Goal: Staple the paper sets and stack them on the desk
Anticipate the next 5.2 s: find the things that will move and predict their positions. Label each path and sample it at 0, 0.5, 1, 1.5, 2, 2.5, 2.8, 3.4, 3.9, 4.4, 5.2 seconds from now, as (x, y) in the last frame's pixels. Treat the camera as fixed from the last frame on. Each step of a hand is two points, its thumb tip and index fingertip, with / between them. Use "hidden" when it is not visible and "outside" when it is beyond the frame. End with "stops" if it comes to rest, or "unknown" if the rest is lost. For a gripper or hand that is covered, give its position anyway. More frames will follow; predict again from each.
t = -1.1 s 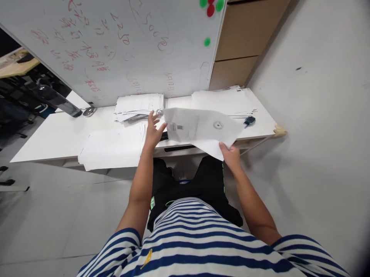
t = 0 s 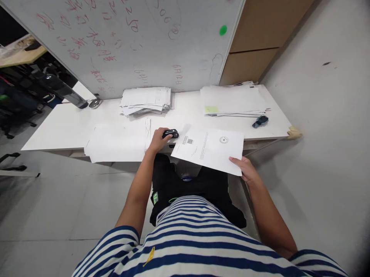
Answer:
printed paper set with seal and QR code: (208, 149) (206, 146) (205, 147) (203, 148) (207, 142) (205, 142) (205, 143) (234, 132) (230, 135) (227, 97) (229, 100)
black stapler: (169, 134) (169, 133) (169, 134) (169, 136) (168, 136) (168, 136) (168, 135) (170, 137) (172, 132) (175, 131) (176, 130)
left hand: (170, 135)/(170, 130) (171, 136)/(170, 131) (171, 136)/(170, 131) (172, 130)/(172, 133) (183, 121)/(174, 113) (182, 119)/(174, 115) (180, 118)/(173, 116) (162, 131)/(163, 132) (164, 127)/(163, 131) (165, 125)/(165, 129) (158, 128)/(153, 125)
right hand: (227, 158)/(227, 155) (225, 155)/(225, 153) (225, 156)/(225, 154) (224, 156)/(224, 153) (230, 147)/(231, 145) (228, 155)/(228, 155) (224, 155)/(222, 153) (230, 148)/(233, 145) (230, 149)/(232, 146) (231, 103)/(235, 104) (210, 127)/(212, 122)

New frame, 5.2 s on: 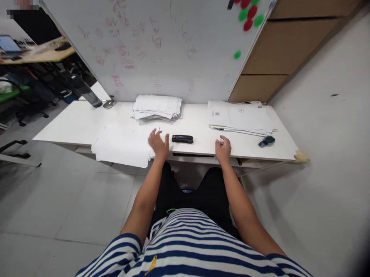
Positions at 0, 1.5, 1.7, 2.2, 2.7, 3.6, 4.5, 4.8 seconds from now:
left hand: (165, 133)/(161, 129) (141, 139)/(133, 126) (145, 137)/(136, 128) (144, 136)/(145, 140) (143, 126)/(146, 130) (143, 139)/(138, 135) (148, 137)/(140, 135) (141, 136)/(140, 137)

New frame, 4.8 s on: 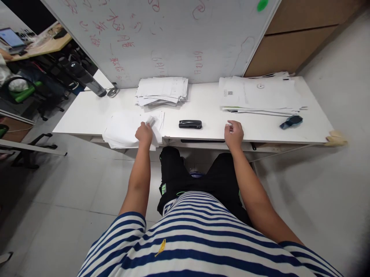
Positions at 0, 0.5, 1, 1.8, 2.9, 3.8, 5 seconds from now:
blank white paper set: (131, 129) (179, 126) (188, 126) (216, 123) (218, 116) (215, 117) (220, 142)
left hand: (147, 125)/(146, 126) (187, 138)/(186, 128) (203, 144)/(195, 129) (183, 126)/(181, 120) (181, 123)/(179, 121) (187, 129)/(185, 124) (193, 124)/(192, 119)
right hand: (228, 125)/(226, 121) (188, 142)/(187, 130) (203, 138)/(200, 133) (259, 121)/(259, 122) (253, 113)/(254, 115) (236, 131)/(238, 129) (245, 153)/(244, 150)

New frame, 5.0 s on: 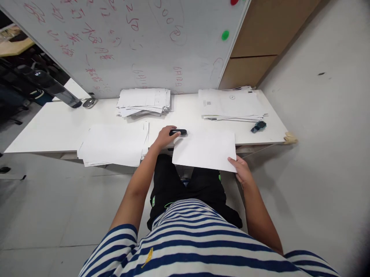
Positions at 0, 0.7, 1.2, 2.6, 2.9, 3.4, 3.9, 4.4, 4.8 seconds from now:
blank white paper set: (205, 149) (205, 150) (204, 149) (230, 109) (228, 103) stops
left hand: (179, 133)/(177, 129) (186, 122)/(183, 116) (185, 123)/(177, 120) (177, 133)/(173, 130) (178, 133)/(173, 130) (161, 129)/(158, 125) (143, 135)/(138, 129) (144, 135)/(139, 129) (139, 133)/(139, 131)
right hand: (227, 157)/(227, 155) (227, 160)/(227, 158) (231, 160)/(231, 156) (242, 123)/(243, 125) unknown

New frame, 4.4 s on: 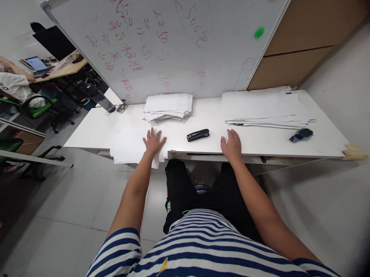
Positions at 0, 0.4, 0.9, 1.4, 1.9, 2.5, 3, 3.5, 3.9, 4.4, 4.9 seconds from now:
blank white paper set: (136, 145) (136, 144) (136, 142) (133, 144) (135, 145) (135, 144) (136, 144) (142, 138) (180, 136) (240, 132) (217, 132)
left hand: (165, 137)/(161, 131) (161, 136)/(161, 133) (159, 136)/(160, 135) (159, 137)/(159, 133) (161, 136)/(160, 132) (159, 130)/(156, 129) (158, 129)/(157, 130) (165, 126)/(162, 130) (234, 159)/(218, 145) (199, 130)/(189, 118) (194, 141)/(188, 135)
right hand: (223, 137)/(226, 130) (223, 137)/(226, 130) (223, 137)/(225, 131) (222, 137)/(224, 131) (223, 137)/(224, 131) (223, 136)/(224, 131) (224, 136)/(224, 131) (215, 138)/(220, 128) (213, 159)/(208, 149) (274, 141)/(268, 137) (242, 142)/(242, 138)

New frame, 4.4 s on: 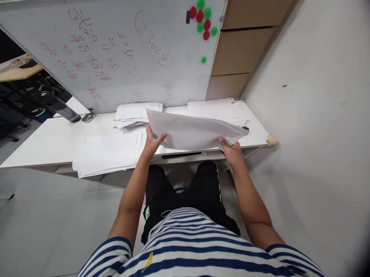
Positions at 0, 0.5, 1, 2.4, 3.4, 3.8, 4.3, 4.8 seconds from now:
blank white paper set: (195, 131) (183, 133) (186, 139) (203, 156) (198, 155) (196, 157) (207, 152) (217, 153)
left hand: (166, 132)/(157, 123) (164, 144)/(160, 139) (164, 144)/(159, 141) (171, 143)/(170, 138) (184, 132)/(182, 126) (172, 128)/(174, 127) (176, 138)/(171, 138) (176, 137)/(172, 138)
right hand: (220, 137)/(218, 135) (202, 140)/(203, 138) (201, 145)/(203, 144) (219, 164)/(220, 162) (218, 165)/(218, 163) (216, 166)/(217, 165) (232, 164)/(233, 163) (239, 169)/(241, 169)

